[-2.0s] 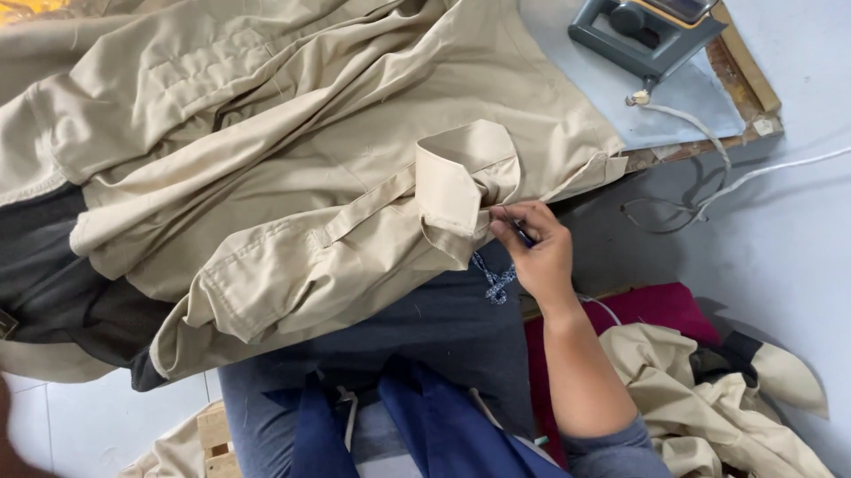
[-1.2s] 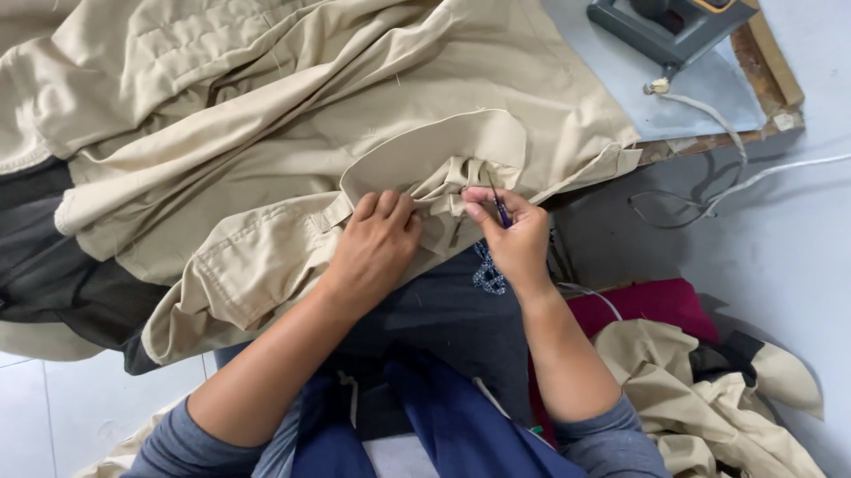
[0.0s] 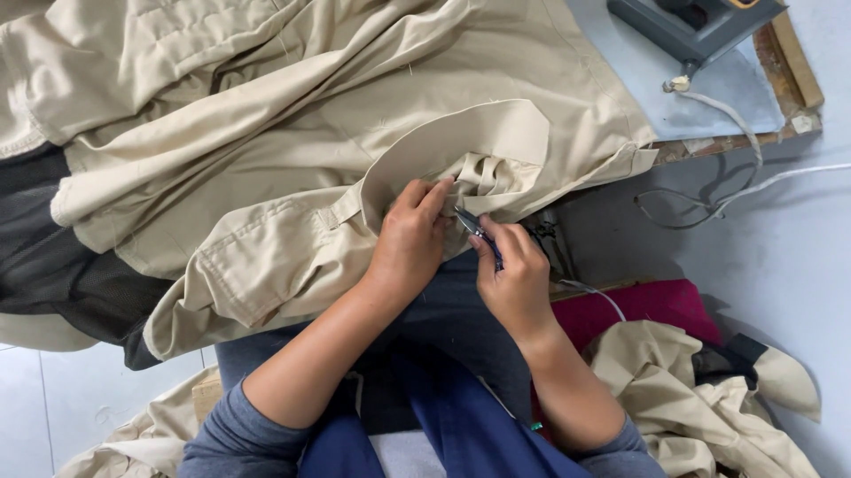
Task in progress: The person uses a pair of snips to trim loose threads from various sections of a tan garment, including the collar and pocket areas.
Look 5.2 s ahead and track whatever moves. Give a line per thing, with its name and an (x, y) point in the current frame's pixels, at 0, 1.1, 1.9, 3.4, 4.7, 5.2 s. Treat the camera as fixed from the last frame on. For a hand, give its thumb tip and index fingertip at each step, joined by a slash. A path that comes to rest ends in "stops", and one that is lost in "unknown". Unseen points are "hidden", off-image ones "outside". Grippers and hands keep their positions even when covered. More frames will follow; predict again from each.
blue-handled thread snips: (479, 232) (471, 234) (478, 238) (575, 201) (641, 227) (515, 184)
left hand: (445, 221)/(451, 181) (444, 223)/(451, 178) (435, 208)/(447, 168) (339, 367)/(357, 338) (388, 247)/(384, 260) (359, 236)/(362, 236)
right hand: (472, 236)/(480, 220) (463, 234)/(473, 222) (469, 240)/(481, 223) (572, 202)/(571, 193) (598, 201)/(590, 197) (498, 181)/(494, 154)

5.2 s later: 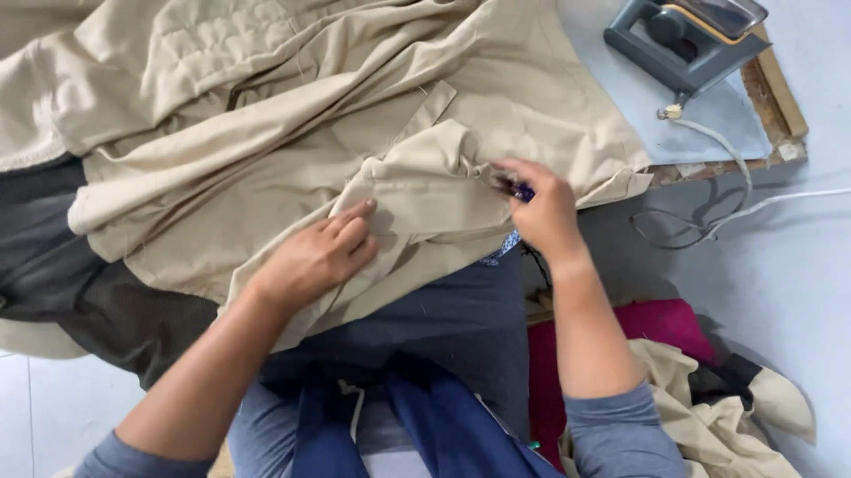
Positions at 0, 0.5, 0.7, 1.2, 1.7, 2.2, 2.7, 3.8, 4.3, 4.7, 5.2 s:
blue-handled thread snips: (515, 187) (523, 188) (521, 198) (500, 166) (509, 197) stops
left hand: (364, 234)/(368, 234) (457, 198)/(452, 174) (461, 194)/(457, 170) (463, 199)/(465, 165) (462, 214)/(467, 168) stops
right hand: (499, 184)/(495, 158) (496, 190)/(519, 171) (495, 195)/(517, 178) (482, 167)/(484, 166) (502, 207)/(503, 177) (486, 202)/(498, 195) (492, 202)/(504, 195) (494, 198)/(504, 194) stops

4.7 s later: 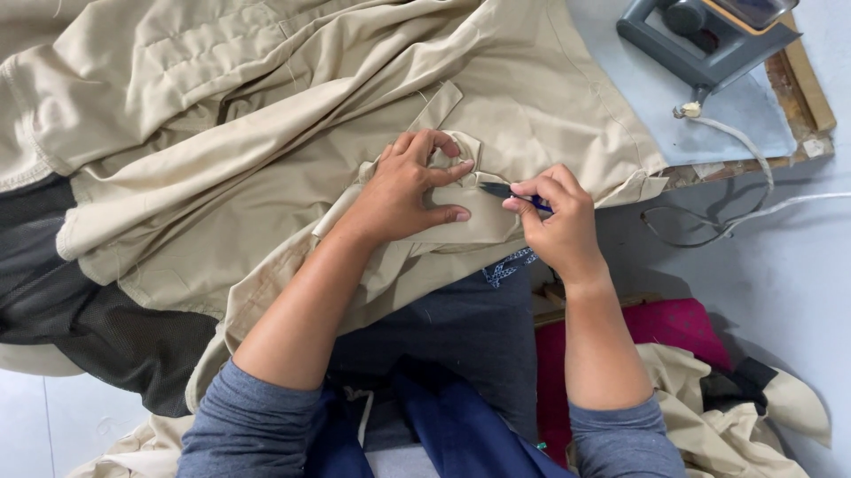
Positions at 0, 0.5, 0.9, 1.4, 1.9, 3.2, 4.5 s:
right hand: (501, 198)/(514, 193) (500, 196)/(510, 194) (498, 199)/(509, 195) (504, 198)/(515, 196) (492, 198)/(502, 197) stops

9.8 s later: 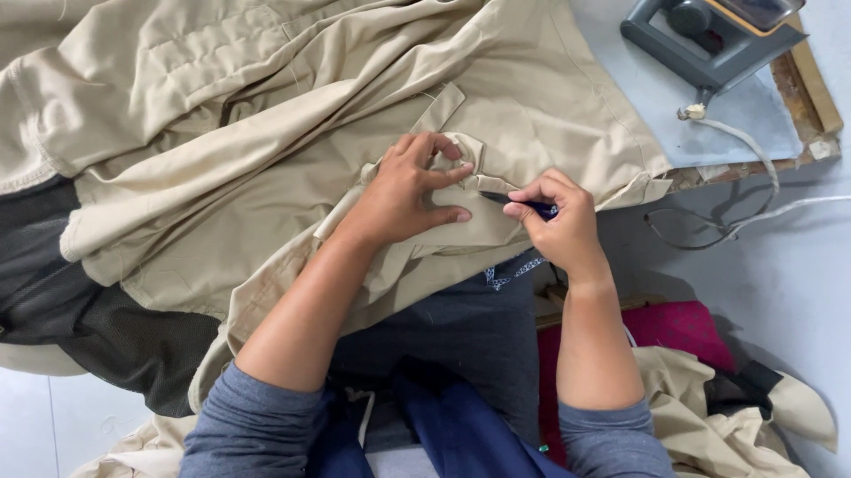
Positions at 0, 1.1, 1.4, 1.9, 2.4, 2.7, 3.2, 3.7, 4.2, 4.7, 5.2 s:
blue-handled thread snips: (519, 202) (605, 193) (642, 234) (565, 210) (530, 234) (529, 232) (532, 231) (532, 228) (532, 228) (552, 223) (532, 190)
left hand: (466, 217)/(469, 174) (331, 101)/(343, 111) (446, 168)/(449, 146) (480, 222)/(502, 193) (477, 233)/(501, 195) (476, 235)/(501, 196) (477, 234)/(501, 195) (477, 234)/(501, 195) (477, 233)/(500, 194) (477, 234)/(499, 195) (463, 263)/(498, 204)
right hand: (504, 203)/(512, 197) (575, 182)/(574, 189) (609, 214)/(624, 203) (543, 204)/(558, 192) (520, 239)/(535, 229) (521, 234)/(533, 227) (524, 234)/(536, 229) (525, 228)/(534, 222) (525, 231)/(535, 223) (540, 224)/(547, 220) (516, 188)/(531, 184)

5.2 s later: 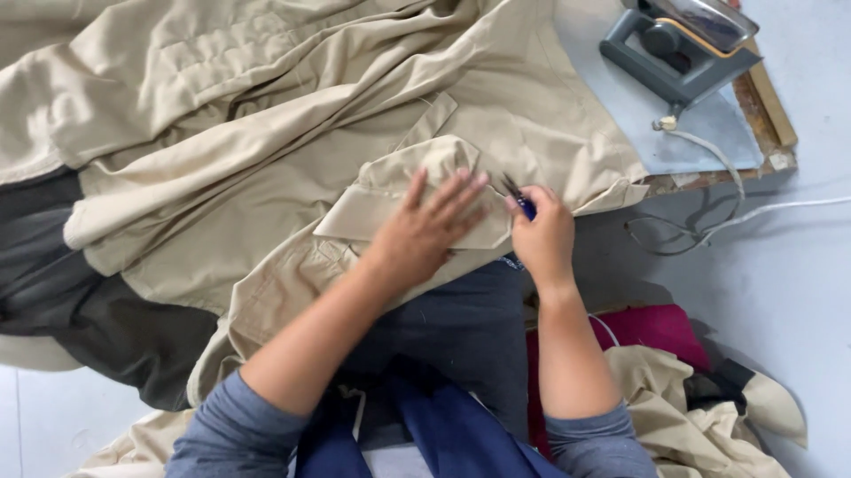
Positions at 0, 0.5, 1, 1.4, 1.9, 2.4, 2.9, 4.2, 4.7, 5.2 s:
blue-handled thread snips: (520, 198) (475, 218) (713, 115) (670, 126) (659, 150) (638, 142) (633, 153) (545, 186) (663, 231) (512, 242)
tan shirt with dark mesh panel: (328, 157) (338, 149) (339, 145) (340, 148) (346, 158) (346, 156) (358, 147) (339, 143) stops
left hand: (454, 267)/(488, 209) (380, 259)/(368, 226) (375, 254)/(357, 192) (385, 273)/(369, 219) (362, 321)/(376, 278) (326, 279)/(308, 248) (378, 285)/(364, 261) (449, 237)/(457, 212) (434, 252)/(456, 211) (433, 264)/(455, 214)
right hand: (505, 195)/(519, 192) (479, 220)/(466, 176) (679, 112)/(676, 104) (640, 119)/(648, 91) (648, 152)/(644, 144) (602, 126)/(622, 119) (598, 145)/(629, 118) (511, 177)/(511, 175) (629, 216)/(670, 202) (491, 223)/(490, 231)

